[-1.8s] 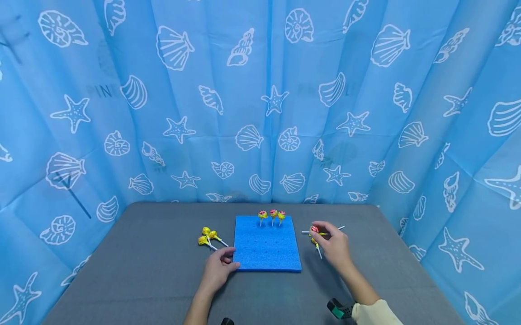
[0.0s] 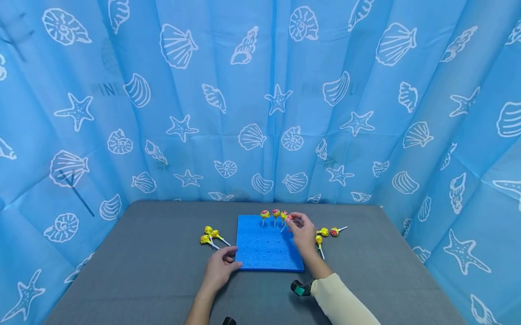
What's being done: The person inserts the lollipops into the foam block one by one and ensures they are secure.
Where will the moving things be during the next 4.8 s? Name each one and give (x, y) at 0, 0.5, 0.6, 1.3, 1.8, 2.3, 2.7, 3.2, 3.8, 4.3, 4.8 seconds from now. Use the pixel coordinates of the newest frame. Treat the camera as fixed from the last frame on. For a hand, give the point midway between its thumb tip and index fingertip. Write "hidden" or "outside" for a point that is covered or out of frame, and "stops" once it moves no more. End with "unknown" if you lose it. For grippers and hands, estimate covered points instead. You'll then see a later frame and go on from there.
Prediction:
right hand: (294, 216) (291, 219) (291, 219) (286, 220) (287, 220) (294, 222) (306, 227) (319, 231) (328, 235) stops

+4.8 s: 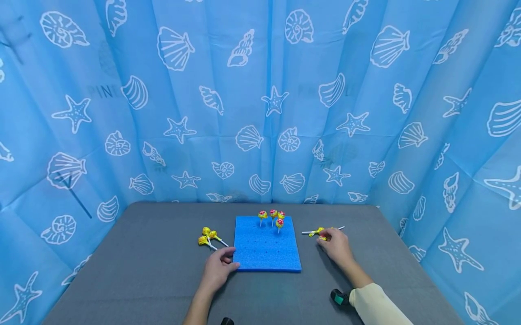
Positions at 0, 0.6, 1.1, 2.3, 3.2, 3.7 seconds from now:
yellow and red lollipop: (322, 238) (314, 233) (301, 228) (283, 230) (278, 231) (278, 232)
right hand: (324, 239) (316, 232) (305, 228) (287, 228) (282, 232) (285, 232)

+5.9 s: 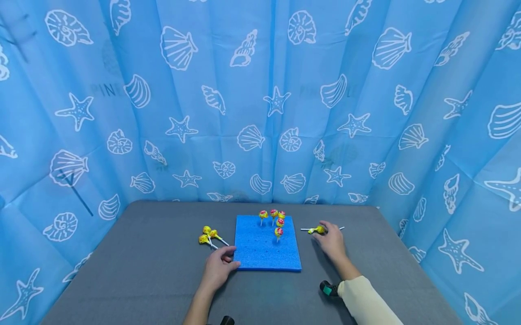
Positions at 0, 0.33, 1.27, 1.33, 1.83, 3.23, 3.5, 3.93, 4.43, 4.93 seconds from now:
yellow lollipop: (321, 230) (320, 229) (318, 226) (319, 225) (316, 219) (291, 201) (285, 202) (275, 207) (268, 213) (266, 216)
right hand: (323, 229) (322, 229) (323, 226) (323, 225) (320, 218) (296, 198) (288, 200) (279, 204) (271, 211) (268, 216)

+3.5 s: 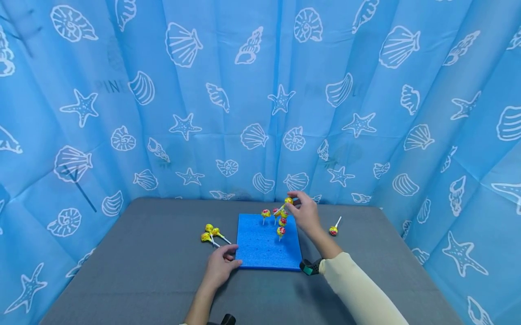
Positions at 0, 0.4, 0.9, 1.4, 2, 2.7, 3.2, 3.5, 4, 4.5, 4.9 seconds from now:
yellow lollipop: (288, 201) (278, 207) (271, 212) (269, 215) (267, 219) stops
right hand: (292, 199) (282, 204) (274, 211) (271, 215) (269, 219) (271, 216) (285, 212) (296, 215) (313, 225) (326, 230) (333, 230)

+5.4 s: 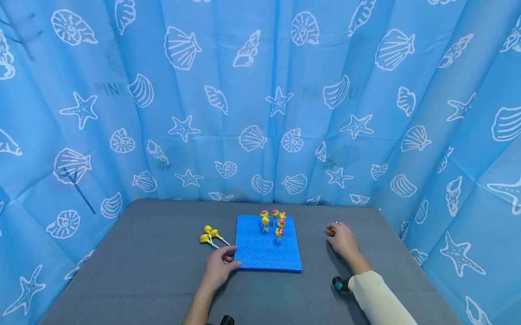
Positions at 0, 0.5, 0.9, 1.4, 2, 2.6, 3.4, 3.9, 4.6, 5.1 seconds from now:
yellow and red lollipop: (331, 232) (329, 233) (327, 232) (320, 232) (314, 231) (305, 228) (294, 232) (288, 236) (283, 236) (282, 236)
right hand: (333, 235) (332, 235) (329, 233) (323, 232) (319, 229) (309, 227) (297, 231) (292, 234) (289, 234) (286, 236)

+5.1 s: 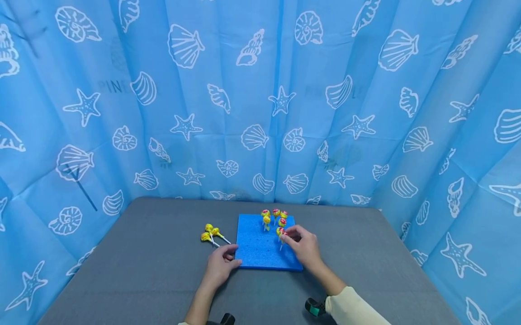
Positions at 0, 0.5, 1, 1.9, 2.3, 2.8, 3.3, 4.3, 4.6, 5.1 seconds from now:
left hand: (244, 253) (244, 253) (244, 253) (244, 253) (244, 253) (244, 253) (243, 253) (233, 234) (228, 231) (224, 228)
right hand: (288, 235) (286, 238) (289, 236) (301, 239) (300, 244) stops

